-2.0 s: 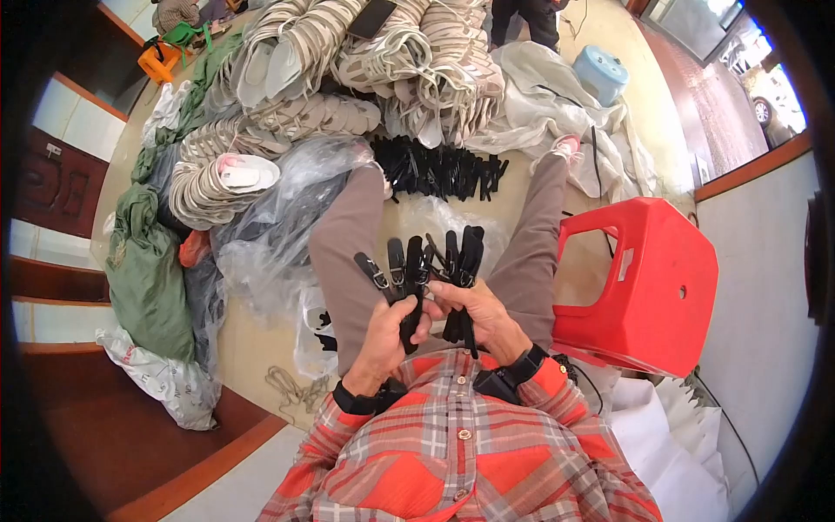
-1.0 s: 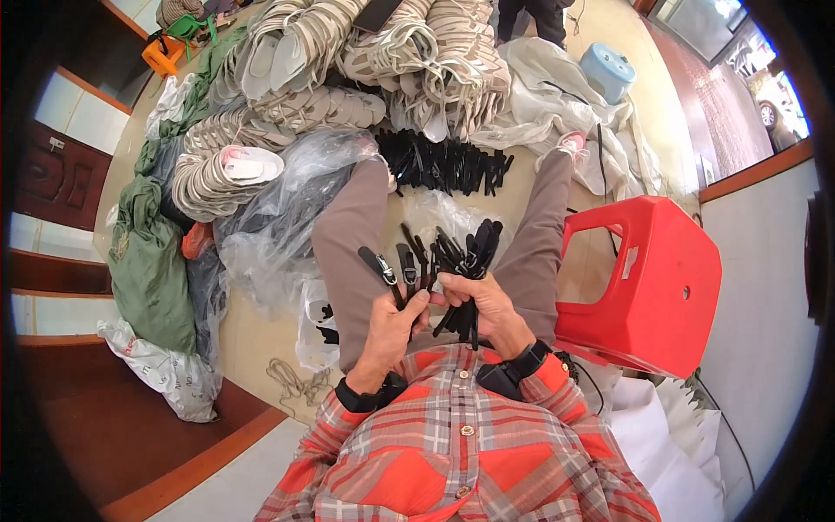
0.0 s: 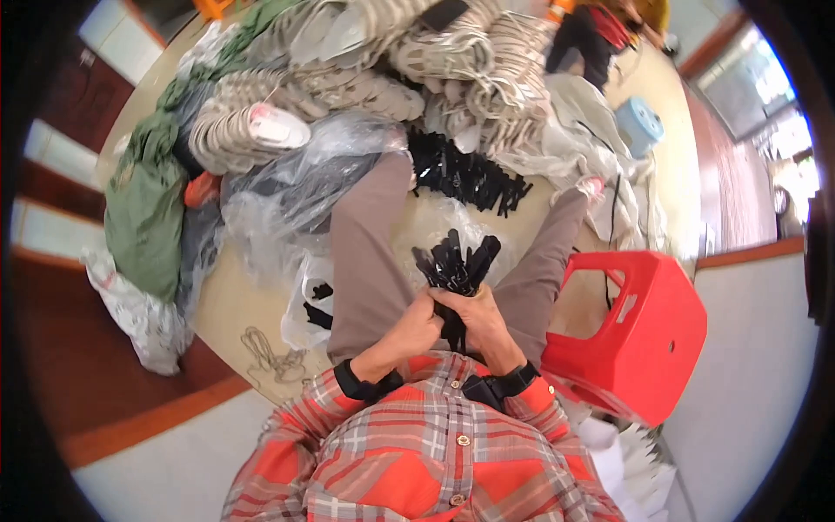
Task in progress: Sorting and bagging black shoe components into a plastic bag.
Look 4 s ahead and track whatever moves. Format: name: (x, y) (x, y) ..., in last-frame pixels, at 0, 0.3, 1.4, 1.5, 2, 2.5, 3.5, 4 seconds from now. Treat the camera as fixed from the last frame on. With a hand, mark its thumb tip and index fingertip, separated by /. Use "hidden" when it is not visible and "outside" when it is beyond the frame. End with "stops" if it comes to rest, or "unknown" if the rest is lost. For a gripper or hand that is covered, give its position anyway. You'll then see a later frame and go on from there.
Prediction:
bundle of black buckle straps: (454, 271) (462, 277) (418, 307) (410, 312) (314, 327) (334, 308) (335, 308) hidden
left hand: (444, 315)/(451, 289) (468, 324)/(442, 273) (449, 366)/(455, 358) (441, 365)/(450, 358) (332, 340)/(323, 335) (350, 327)/(348, 322) (339, 322)/(321, 315) (339, 311)/(331, 299)
right hand: (435, 290)/(435, 283) (442, 293)/(440, 292) (396, 324)/(391, 273) (391, 325)/(386, 276) (341, 312)/(337, 308) (326, 280)/(327, 282) (330, 285)/(332, 281) (323, 324)/(320, 321)

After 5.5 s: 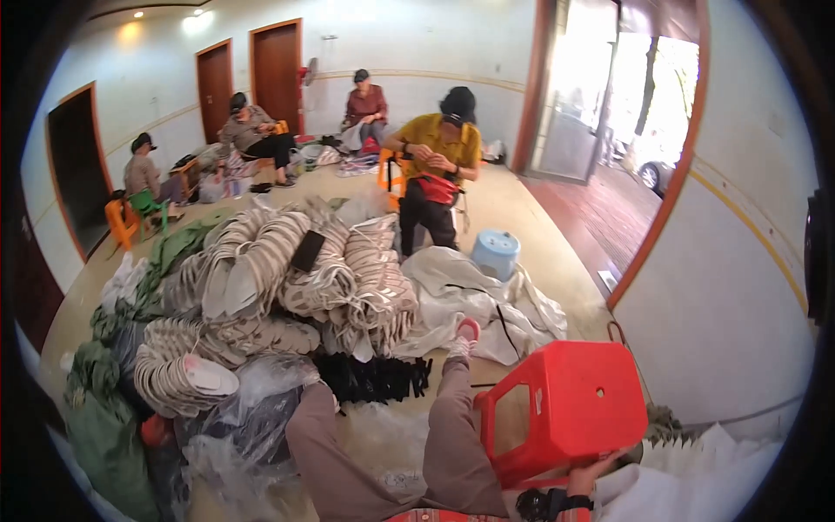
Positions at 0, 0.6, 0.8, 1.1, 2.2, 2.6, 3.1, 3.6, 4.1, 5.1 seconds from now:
red plastic stool: (569, 408) (583, 377) (593, 348) (571, 351) (549, 347) stops
left hand: (219, 481)/(214, 480) (250, 461)/(241, 452) (266, 466)/(259, 458) (275, 464)/(270, 455) (307, 421)/(304, 411) (349, 443)/(348, 437) (333, 454)/(333, 452) (374, 392)/(363, 364) (384, 469)/(385, 462) (362, 468)/(353, 464)
right hand: (621, 441)/(608, 427) (655, 401)/(644, 390) (663, 369)/(651, 356) (629, 363)/(617, 352) (525, 503)/(532, 500) (537, 506)/(533, 508) (502, 464)/(497, 463) (508, 447)/(495, 450) (511, 448)/(510, 443) (443, 465)/(448, 454)

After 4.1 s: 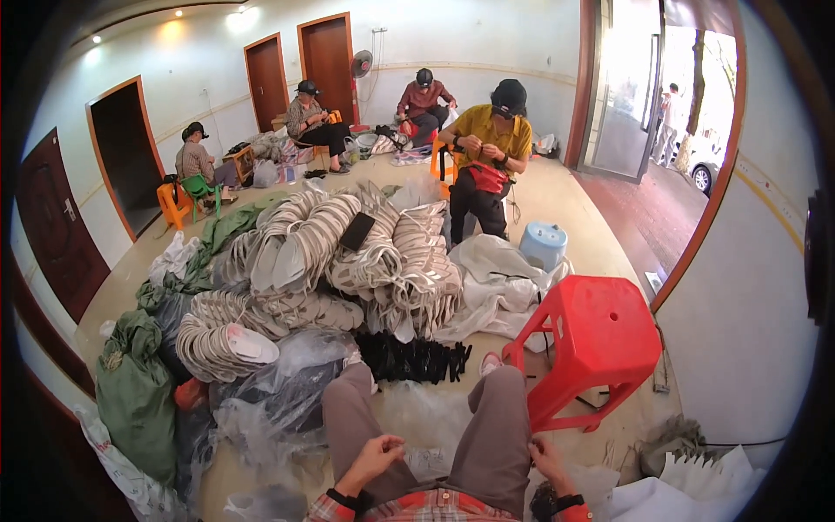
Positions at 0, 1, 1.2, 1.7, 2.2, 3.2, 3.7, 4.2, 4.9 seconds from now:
bundle of black buckle straps: (445, 361) (445, 361) (445, 361) (445, 361) (445, 361) (445, 361) (443, 359) (425, 346) (426, 346)
left hand: (400, 449)/(403, 443) (383, 451)/(375, 445) (390, 456)/(382, 456) (374, 428)/(368, 425) (296, 395)/(298, 388) (371, 393)/(371, 392) (399, 366)/(381, 354) (400, 365)/(384, 360) (400, 372)/(385, 359)
right hand: (530, 446)/(530, 441) (462, 456)/(470, 446) (472, 450)/(484, 432) (478, 417)/(483, 408) (536, 380)/(529, 367) (464, 393)/(467, 397) (454, 380)/(462, 374) (413, 372)/(440, 361) (421, 369)/(435, 364)

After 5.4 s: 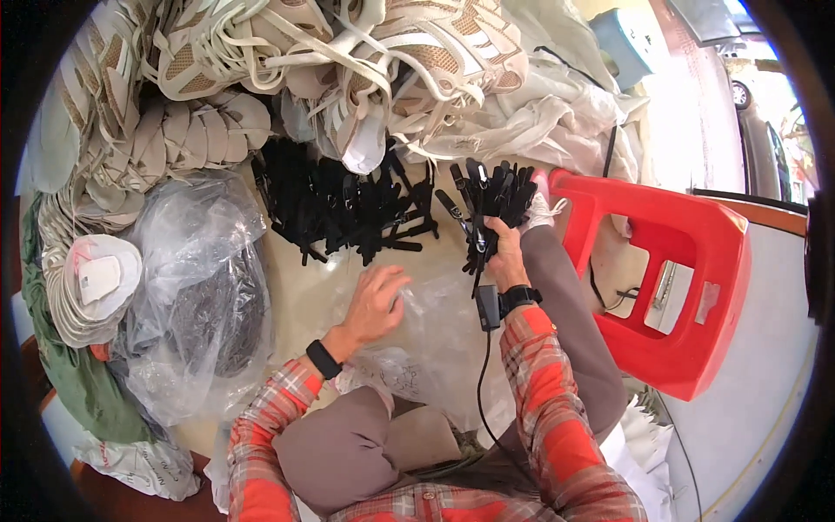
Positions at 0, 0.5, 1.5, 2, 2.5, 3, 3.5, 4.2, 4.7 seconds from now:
clear plastic bag: (424, 339) (424, 339) (376, 344) (384, 356) (384, 356) (443, 326) (409, 419) (414, 385) (379, 388)
bundle of black buckle straps: (489, 209) (451, 225) (443, 361) (463, 329) (469, 344) (490, 349) (480, 356) (439, 341) (369, 346)
left hand: (405, 300)/(409, 274) (423, 216)/(439, 212) (400, 304)/(402, 298) (422, 331)/(425, 335) (393, 287)/(392, 274) (388, 310)/(379, 312) (314, 317)/(314, 361) (346, 323)/(367, 317) (305, 388)/(303, 311)
right hand: (483, 219)/(481, 214) (439, 248)/(441, 230) (447, 388)/(439, 368) (446, 346)/(441, 335) (454, 373)/(452, 352) (476, 348)/(474, 343) (451, 363)/(455, 363) (446, 365)/(462, 340) (399, 341)/(390, 326)

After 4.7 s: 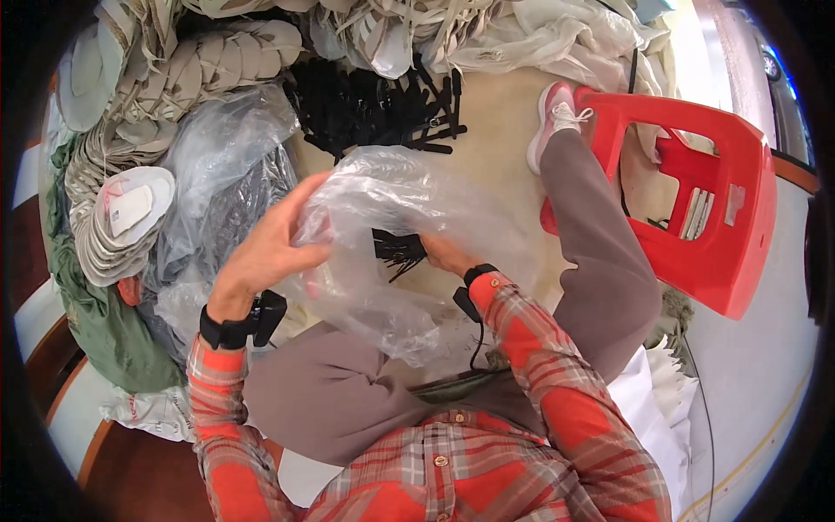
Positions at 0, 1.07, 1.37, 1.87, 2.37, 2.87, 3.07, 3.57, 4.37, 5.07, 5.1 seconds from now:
clear plastic bag: (404, 254) (382, 242) (393, 247) (405, 266) (386, 246) (386, 246) (386, 246) (386, 246) (386, 246) (377, 256) (377, 257)
bundle of black buckle straps: (399, 249) (399, 242) (400, 238) (415, 241) stops
left hand: (328, 252)/(331, 178) (312, 234)/(302, 177) (320, 234)/(313, 177) (325, 270)/(322, 210) (318, 164)/(333, 170) (399, 169)/(402, 156) (349, 154)/(345, 148) (339, 109)/(310, 103) (350, 123)/(329, 108) (344, 204)/(312, 145) (341, 206)/(310, 148)
right hand: (430, 249)/(420, 234) (434, 248)/(428, 226) (430, 252)/(426, 223) (611, 367)/(590, 332) (458, 128)/(470, 122) (479, 119)/(482, 119) (474, 149)/(469, 152) (434, 137)/(444, 138) (378, 138)/(423, 103) (385, 133)/(419, 101) (387, 133)/(419, 102)

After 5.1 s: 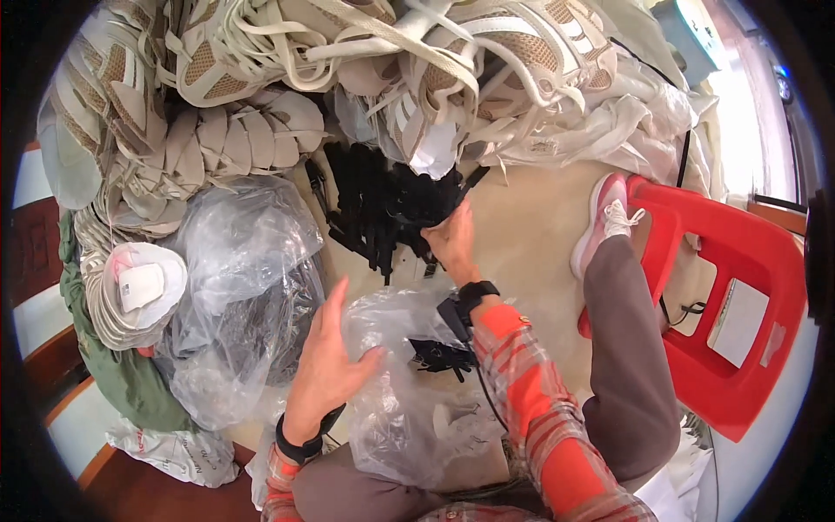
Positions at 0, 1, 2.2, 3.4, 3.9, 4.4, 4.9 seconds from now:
clear plastic bag: (411, 389) (419, 390) (437, 402) (437, 402) (440, 385) (440, 384) (425, 391)
bundle of black buckle straps: (425, 200) (486, 207) (597, 304) (459, 358) (442, 322) stops
left hand: (376, 350)/(339, 279) (350, 363)/(346, 304) (368, 333)/(368, 329) (376, 392)/(402, 383) (382, 441)/(400, 427) (393, 434)/(411, 420) (392, 439)/(414, 426)
right hand: (425, 230)/(462, 195) (473, 250)/(535, 208) (572, 344)/(578, 318) (474, 370)/(468, 351) (536, 182)/(546, 182) (525, 210)/(519, 212) (450, 260)/(507, 222)

